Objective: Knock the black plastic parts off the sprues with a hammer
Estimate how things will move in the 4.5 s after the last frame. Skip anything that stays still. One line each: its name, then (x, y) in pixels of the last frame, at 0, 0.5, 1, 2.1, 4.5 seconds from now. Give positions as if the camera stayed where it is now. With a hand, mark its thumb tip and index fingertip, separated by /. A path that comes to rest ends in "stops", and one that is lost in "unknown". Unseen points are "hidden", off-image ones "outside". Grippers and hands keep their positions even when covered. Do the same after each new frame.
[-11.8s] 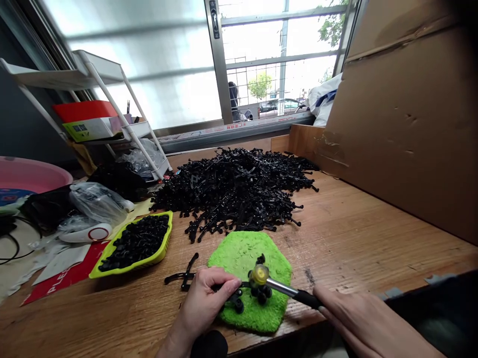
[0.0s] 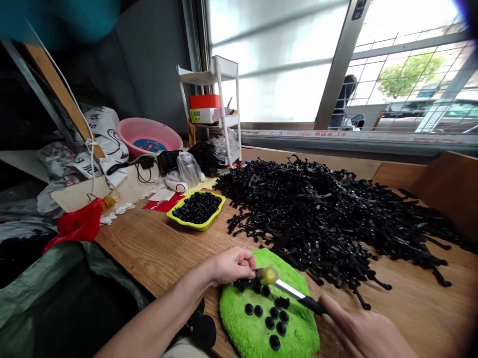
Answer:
yellow-headed hammer with black grip: hidden hidden (297, 289) (305, 270) (307, 287)
black plastic branched sprue: (250, 278) (248, 279) (250, 280) (265, 269) (261, 274)
left hand: (258, 279)/(254, 274) (255, 278)/(252, 275) (258, 279)/(252, 276) (273, 277)/(265, 261) (271, 277)/(263, 267)

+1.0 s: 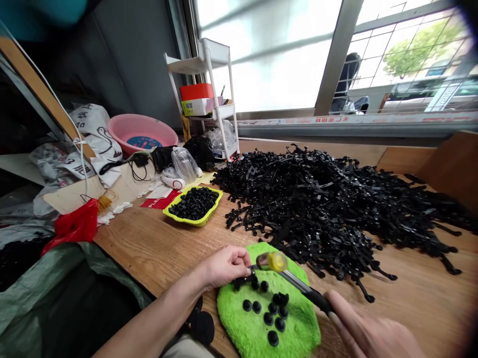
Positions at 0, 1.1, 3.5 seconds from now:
yellow-headed hammer with black grip: (297, 282) (305, 263) (308, 281)
black plastic branched sprue: (247, 275) (263, 263) (259, 269)
left hand: (256, 274)/(250, 271) (271, 271)/(263, 255) (269, 271)/(261, 261)
right hand: (328, 310)/(314, 295) (345, 298)/(333, 285) (345, 313)/(325, 296)

